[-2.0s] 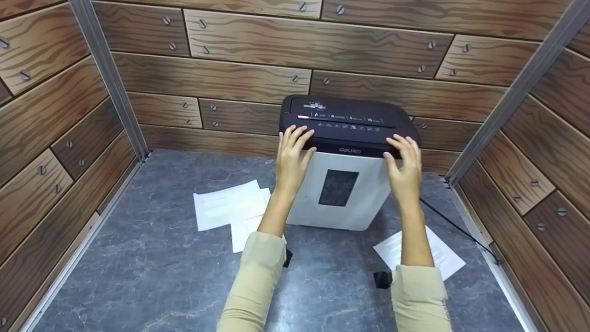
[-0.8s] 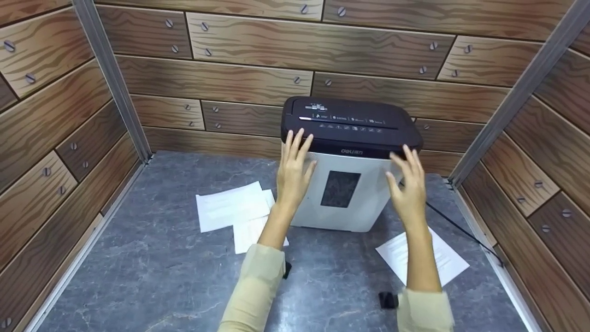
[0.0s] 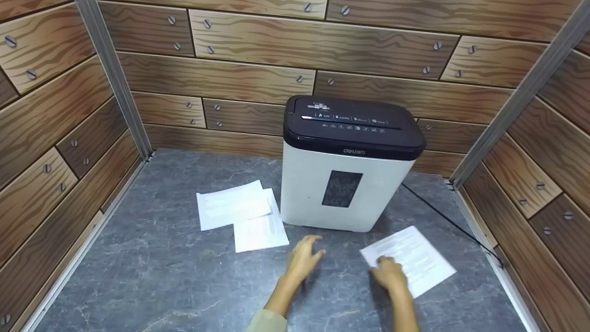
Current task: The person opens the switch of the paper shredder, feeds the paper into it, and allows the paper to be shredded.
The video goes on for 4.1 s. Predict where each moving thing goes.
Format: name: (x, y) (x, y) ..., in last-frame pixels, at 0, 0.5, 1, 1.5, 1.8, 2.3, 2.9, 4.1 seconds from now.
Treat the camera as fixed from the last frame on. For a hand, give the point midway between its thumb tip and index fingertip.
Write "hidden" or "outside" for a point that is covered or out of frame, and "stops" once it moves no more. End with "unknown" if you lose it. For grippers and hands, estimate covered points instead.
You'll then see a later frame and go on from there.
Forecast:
white printed paper sheet: (408, 260) (354, 270) (345, 272) (345, 274) (344, 273) (342, 271) (344, 250) (343, 238)
left hand: (331, 246) (325, 258) (322, 261) (321, 256) (321, 256) (316, 254) (319, 236) (322, 213)
right hand: (380, 267) (331, 274) unknown

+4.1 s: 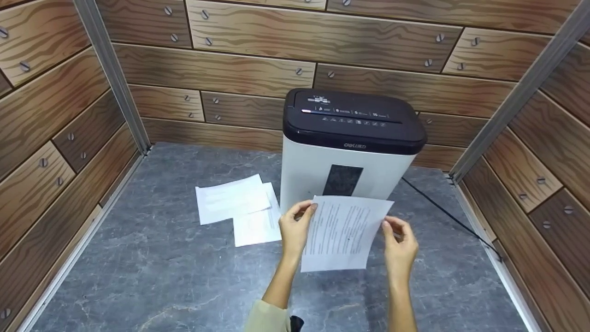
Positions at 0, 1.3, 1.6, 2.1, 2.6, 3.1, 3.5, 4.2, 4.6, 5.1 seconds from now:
white printed paper sheet: (343, 232) (340, 227) (341, 222) (348, 204) (370, 164) (383, 123) (377, 124) (371, 130) (375, 122) (369, 122)
left hand: (322, 207) (316, 210) (316, 207) (320, 191) (333, 152) (342, 117) (336, 121) (333, 128) (336, 122) (333, 122)
right hand: (393, 222) (386, 224) (388, 222) (398, 206) (429, 167) (448, 128) (433, 135) (425, 142) (423, 138) (414, 135)

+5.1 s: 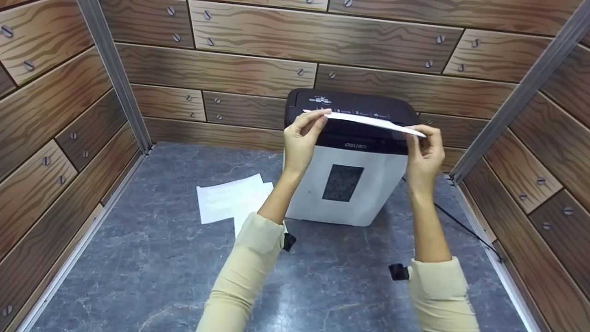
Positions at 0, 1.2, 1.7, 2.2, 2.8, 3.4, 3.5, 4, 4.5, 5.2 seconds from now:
white printed paper sheet: (371, 122) (357, 128) (353, 111) (353, 111) (353, 111) hidden hidden hidden hidden hidden
left hand: (334, 122) (323, 130) (325, 140) stops
right hand: (414, 135) (405, 141) (395, 148) stops

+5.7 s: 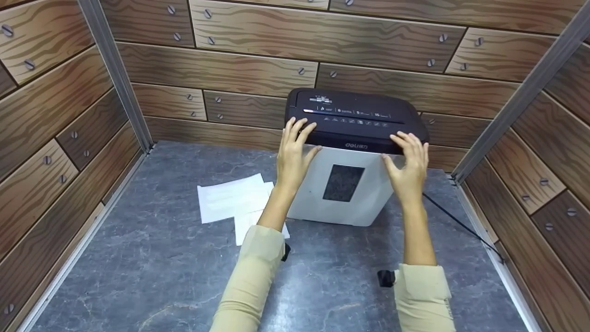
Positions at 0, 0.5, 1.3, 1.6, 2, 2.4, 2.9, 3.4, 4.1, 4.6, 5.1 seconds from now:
white printed paper sheet: (252, 219) (252, 219) (252, 219) (252, 219) (259, 216) (263, 226) (263, 227) (272, 242) (309, 259) stops
left hand: (326, 142) (326, 142) (316, 152) (300, 192) (282, 231) (281, 236) (281, 235) (274, 232) (288, 239) (294, 243) (295, 244)
right hand: (393, 151) (393, 151) (378, 167) (315, 214) (287, 245) (294, 258) (291, 256) (307, 269) (344, 265) (341, 266) (343, 257)

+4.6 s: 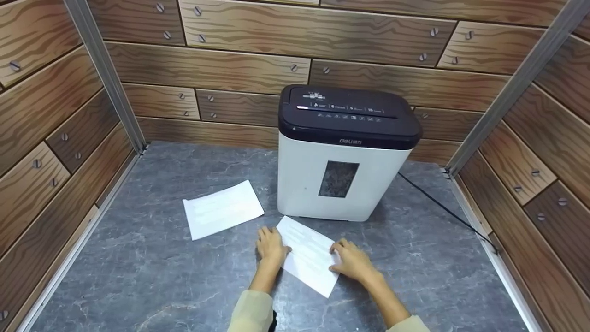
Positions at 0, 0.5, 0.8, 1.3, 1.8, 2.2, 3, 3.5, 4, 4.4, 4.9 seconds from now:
white printed paper sheet: (308, 255) (308, 255) (308, 256) (307, 254) (313, 235) (324, 197) (334, 202) (335, 204) (334, 209) (334, 207) (343, 195)
left hand: (291, 240) (292, 241) (292, 241) (291, 241) (289, 224) (298, 207) (312, 203) (310, 200) (310, 201) (311, 200) (316, 187)
right hand: (338, 261) (340, 253) (336, 252) (334, 241) (345, 228) (365, 213) (375, 201) (376, 201) (375, 203) (377, 202) (385, 191)

